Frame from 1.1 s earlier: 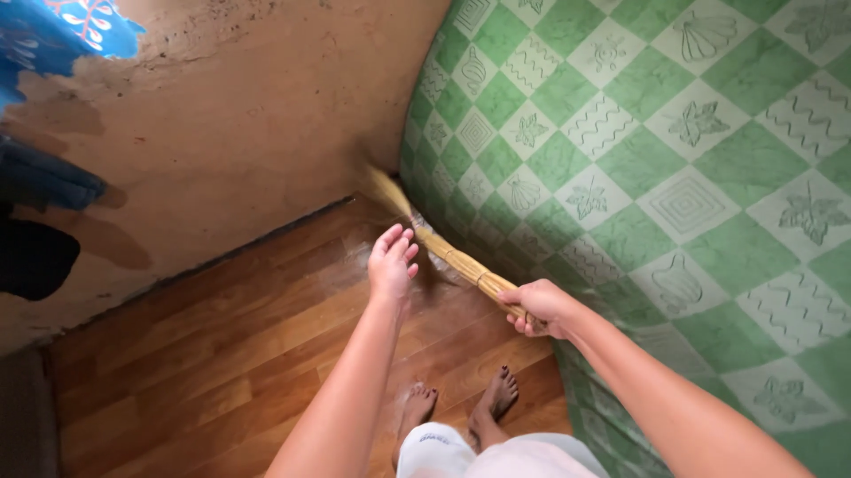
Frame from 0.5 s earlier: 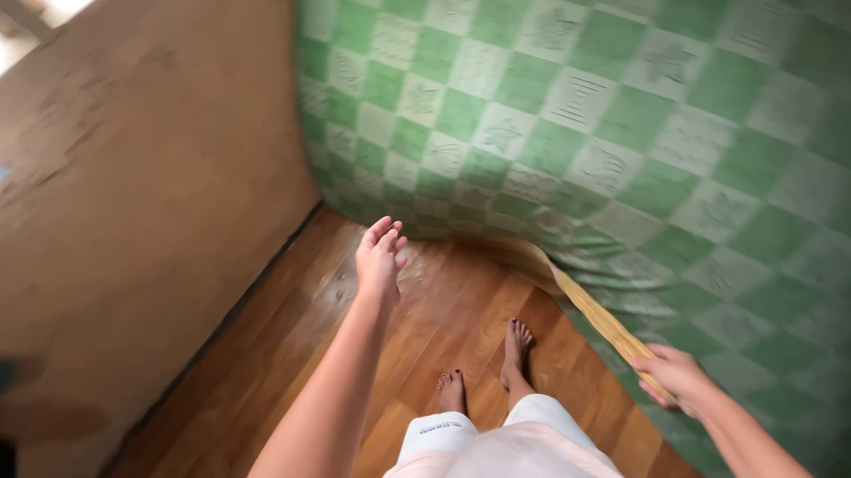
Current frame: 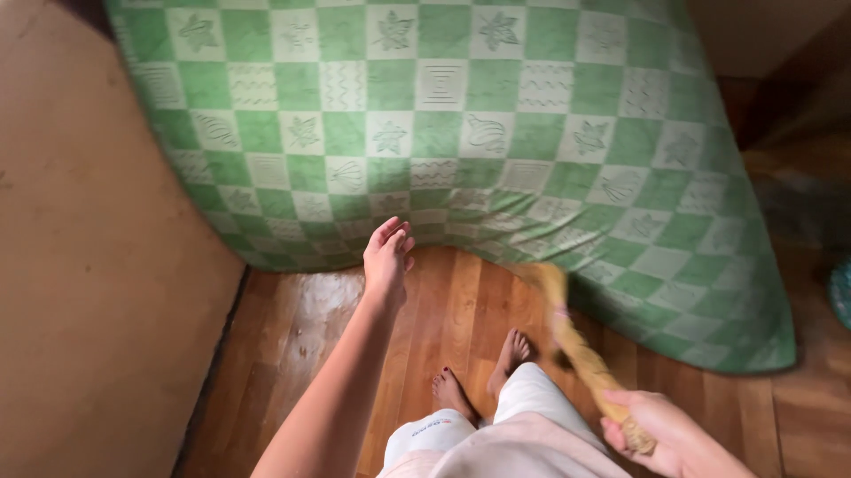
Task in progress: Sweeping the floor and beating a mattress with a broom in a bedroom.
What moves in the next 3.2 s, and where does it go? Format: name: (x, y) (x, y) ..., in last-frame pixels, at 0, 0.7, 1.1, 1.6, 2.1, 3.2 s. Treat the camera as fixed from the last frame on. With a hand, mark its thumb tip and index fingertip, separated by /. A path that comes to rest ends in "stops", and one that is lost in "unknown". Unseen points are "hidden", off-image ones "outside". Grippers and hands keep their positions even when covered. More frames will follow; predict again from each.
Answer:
straw broom: (569, 339) (525, 363) (668, 420) (561, 418) (739, 475) (621, 218)
left hand: (399, 231)/(396, 217) (456, 262)/(454, 247) (488, 283)/(488, 266) (550, 304)/(551, 286) (559, 319)/(561, 300) (474, 114)/(476, 98)
right hand: (608, 392)/(609, 403) (582, 396)/(563, 409) (671, 444)/(667, 451) outside (753, 471)/(739, 459) (796, 65)/(697, 95)

